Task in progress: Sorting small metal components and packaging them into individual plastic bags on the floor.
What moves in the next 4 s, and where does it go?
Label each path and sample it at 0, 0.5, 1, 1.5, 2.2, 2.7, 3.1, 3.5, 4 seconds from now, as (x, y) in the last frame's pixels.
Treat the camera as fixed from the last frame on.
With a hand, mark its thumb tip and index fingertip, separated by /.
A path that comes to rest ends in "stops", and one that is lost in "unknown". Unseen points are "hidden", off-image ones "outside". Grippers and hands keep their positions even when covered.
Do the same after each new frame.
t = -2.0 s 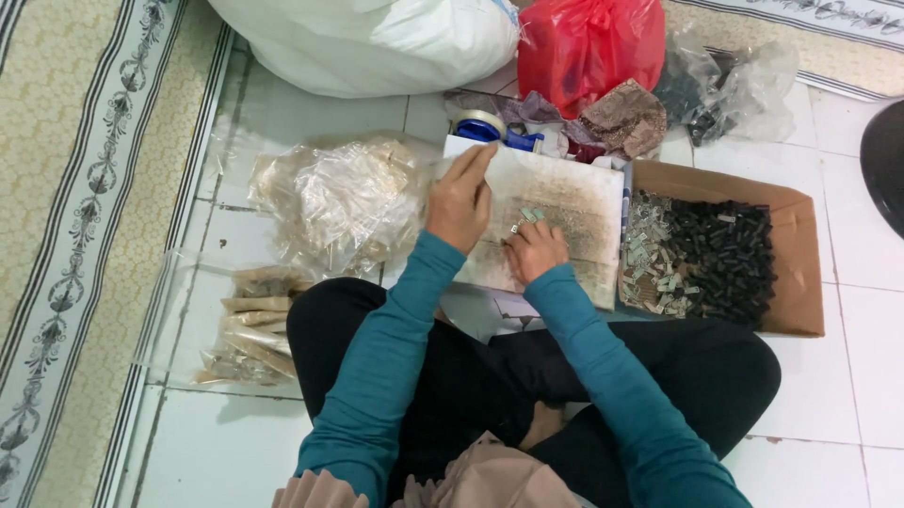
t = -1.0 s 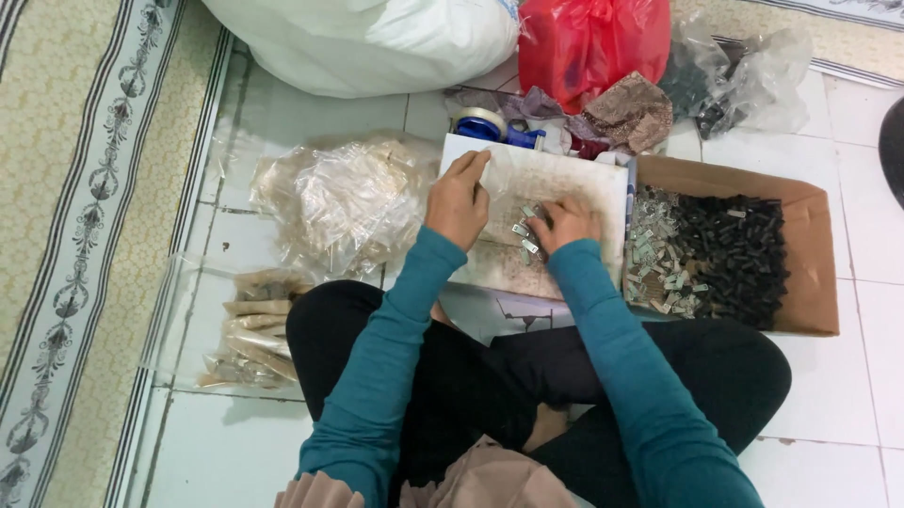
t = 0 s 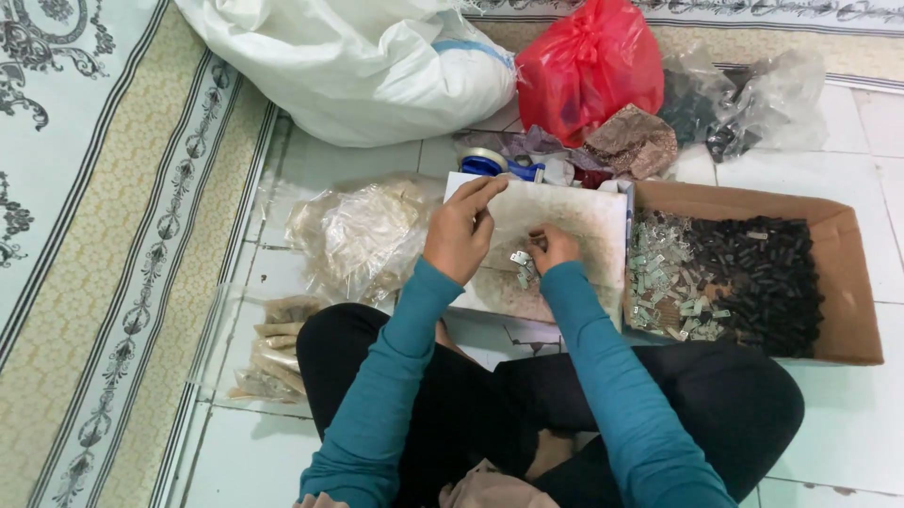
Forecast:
small clear plastic bag: (510, 212) (537, 203) (500, 180) (500, 174) (485, 214) (499, 210) (511, 200) (493, 200) (504, 192)
left hand: (479, 210)/(504, 178) (492, 200)/(509, 167) (472, 171)/(492, 127) (463, 163)/(495, 130) (465, 194)/(484, 173) (481, 196)/(498, 167) (489, 188)/(509, 150) (464, 187)/(488, 159) (477, 186)/(498, 159)
right hand: (529, 243)/(531, 233) (573, 190)/(581, 176) (577, 181)/(578, 166) (546, 283)/(552, 277) (547, 286)/(547, 279) (562, 241)/(570, 233) (536, 180)/(547, 164) (541, 229)/(546, 218) (529, 263)/(533, 256)

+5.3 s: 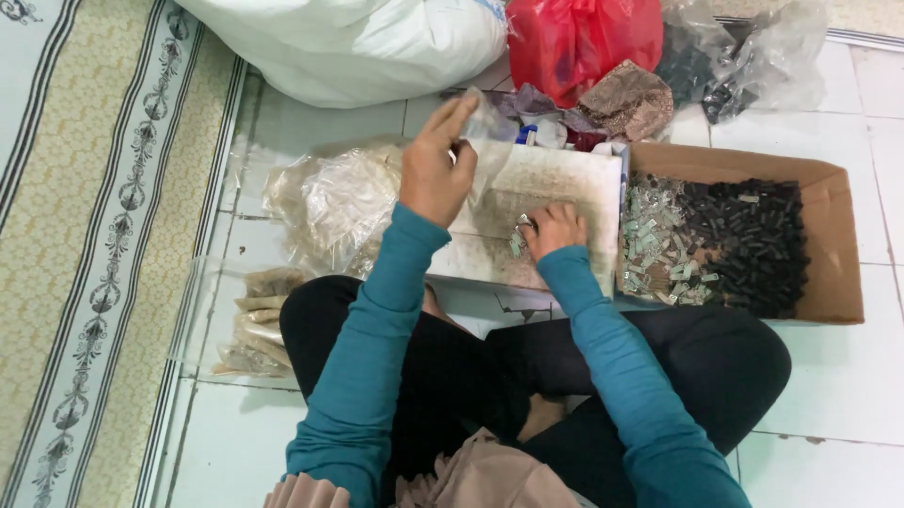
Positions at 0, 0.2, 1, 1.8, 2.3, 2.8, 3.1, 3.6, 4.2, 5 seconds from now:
small clear plastic bag: (483, 145) (474, 147) (500, 169) (476, 159) (484, 180) (529, 176) (491, 146) (491, 171) (488, 171) (450, 145)
left hand: (459, 141)/(473, 94) (456, 140)/(477, 96) (469, 150)/(492, 116) (442, 157)/(471, 127) (458, 171)/(478, 138) (507, 164)/(518, 127) (454, 136)/(470, 84) (465, 170)/(482, 128) (460, 171)/(476, 131) (415, 139)/(425, 84)
right hand: (524, 229)/(531, 217) (524, 225)/(529, 222) (514, 135)/(502, 126) (543, 235)/(545, 233) (558, 219)/(560, 208) (547, 134)/(534, 121) (578, 121)/(576, 105) (528, 250)/(531, 246) (535, 254)/(542, 250) (573, 247)/(580, 243)

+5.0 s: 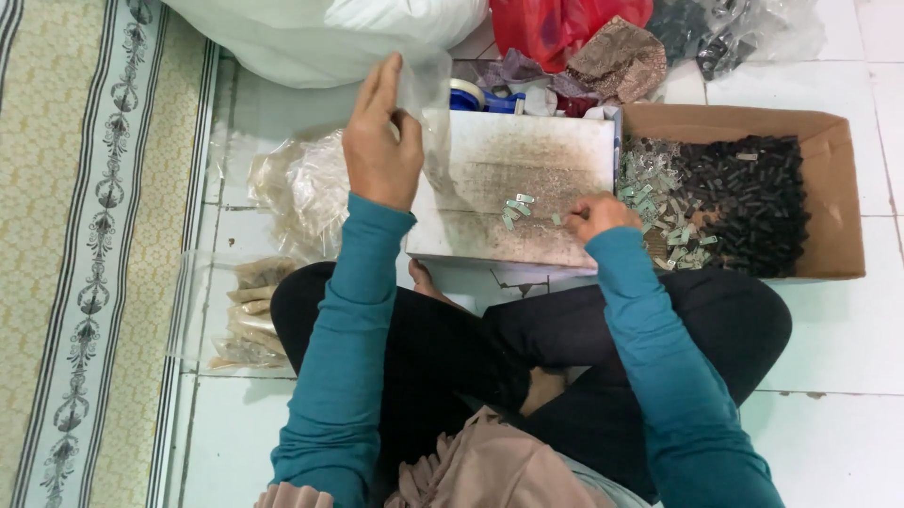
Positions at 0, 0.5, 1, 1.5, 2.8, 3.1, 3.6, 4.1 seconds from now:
small clear plastic bag: (429, 120) (468, 141) (475, 146) (450, 118) (488, 140) (445, 114) (463, 132) (485, 138)
left hand: (392, 115)/(397, 54) (439, 146)/(453, 94) (446, 147)/(460, 93) (415, 118)/(420, 58) (455, 144)/(471, 87) (411, 117)/(414, 56) (433, 135)/(439, 83) (459, 138)/(470, 87)
right hand: (567, 220)/(574, 215) (541, 226)/(547, 219) (534, 221)/(539, 211) (521, 215)/(524, 207) (499, 101)/(501, 87) (526, 201)/(536, 190) (533, 227)/(537, 224) (529, 137)/(542, 128)

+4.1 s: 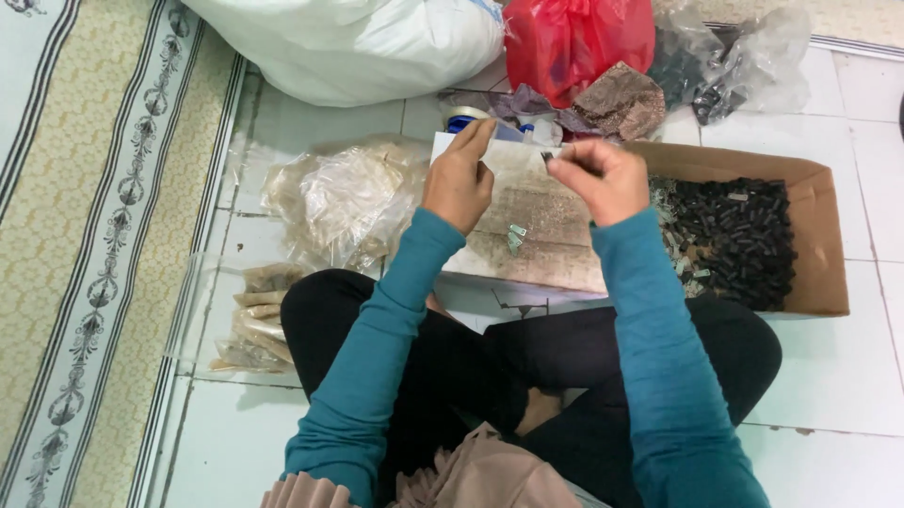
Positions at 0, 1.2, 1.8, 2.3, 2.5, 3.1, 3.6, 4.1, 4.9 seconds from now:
small clear plastic bag: (503, 162) (489, 169) (509, 174) (484, 159) (475, 153) (478, 160) (498, 167) (472, 167) (473, 153)
left hand: (478, 161)/(493, 115) (464, 174)/(480, 126) (478, 173)/(494, 123) (459, 161)/(468, 112) (450, 160)/(459, 112) (451, 162)/(459, 117) (468, 164)/(481, 116) (453, 168)/(460, 124) (444, 151)/(453, 98)
right hand: (544, 164)/(556, 157) (513, 244)/(517, 238) (517, 145)/(522, 123) (541, 255)/(543, 252) (537, 254)/(540, 256) (526, 260)/(529, 260) (523, 142)/(527, 137) (534, 263)/(538, 260) (519, 246)/(520, 242)

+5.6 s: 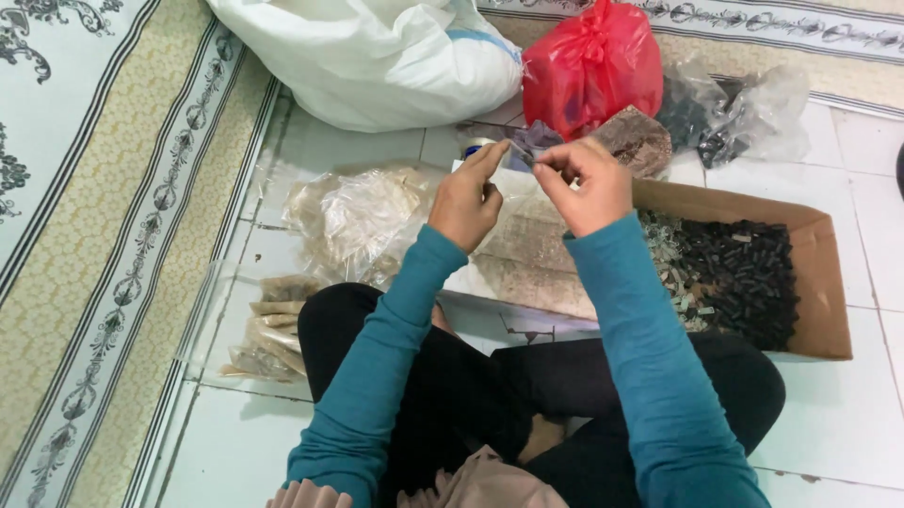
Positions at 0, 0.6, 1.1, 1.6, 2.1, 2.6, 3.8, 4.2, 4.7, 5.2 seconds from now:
small clear plastic bag: (517, 190) (493, 236) (550, 199) (559, 139) (529, 248) (533, 259) (532, 247) (532, 243) (546, 232) (524, 257)
bunch of small silver metal plates: (531, 164) (451, 273) (509, 240) (527, 185) (520, 194) (529, 200) (528, 214) (530, 216) (548, 215) (529, 218)
left hand: (489, 185)/(507, 138) (492, 185)/(505, 144) (426, 205)/(432, 188) (439, 219)/(443, 203) (491, 286)/(499, 235) (500, 290)/(528, 257) (525, 286)/(525, 257) (516, 270)/(526, 259) (522, 227)/(532, 222) (504, 218)/(508, 212)
right hand: (539, 165)/(541, 156) (515, 214)/(513, 209) (582, 179)/(583, 177) (593, 117)/(590, 118) (552, 283)/(550, 272) (535, 303)/(532, 271) (559, 260)/(588, 221) (546, 284)/(545, 259) (569, 233)/(562, 218) (544, 288)/(539, 277)

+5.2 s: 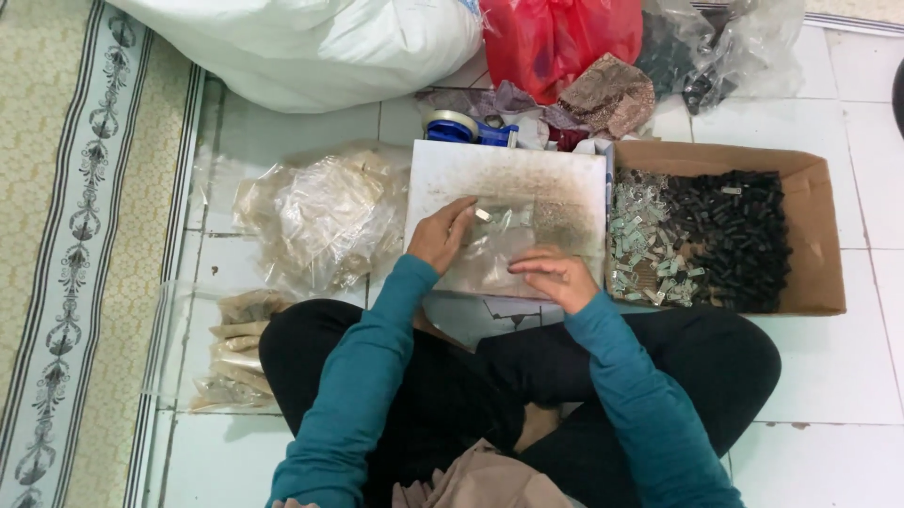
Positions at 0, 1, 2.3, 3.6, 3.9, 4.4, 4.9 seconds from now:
small clear plastic bag: (497, 247) (503, 252) (503, 242) (504, 231) stops
left hand: (470, 208)/(475, 197) (500, 258)/(489, 233) (520, 294)/(519, 267) (477, 238)/(472, 235) (483, 240)/(493, 227) (493, 263)/(495, 240) (488, 246)/(482, 244)
right hand: (521, 278)/(515, 267) (526, 287)/(520, 247) (525, 269)/(527, 250) (529, 239)/(535, 216) (534, 237)/(526, 228) (517, 255)/(520, 242) (528, 243)/(530, 242)

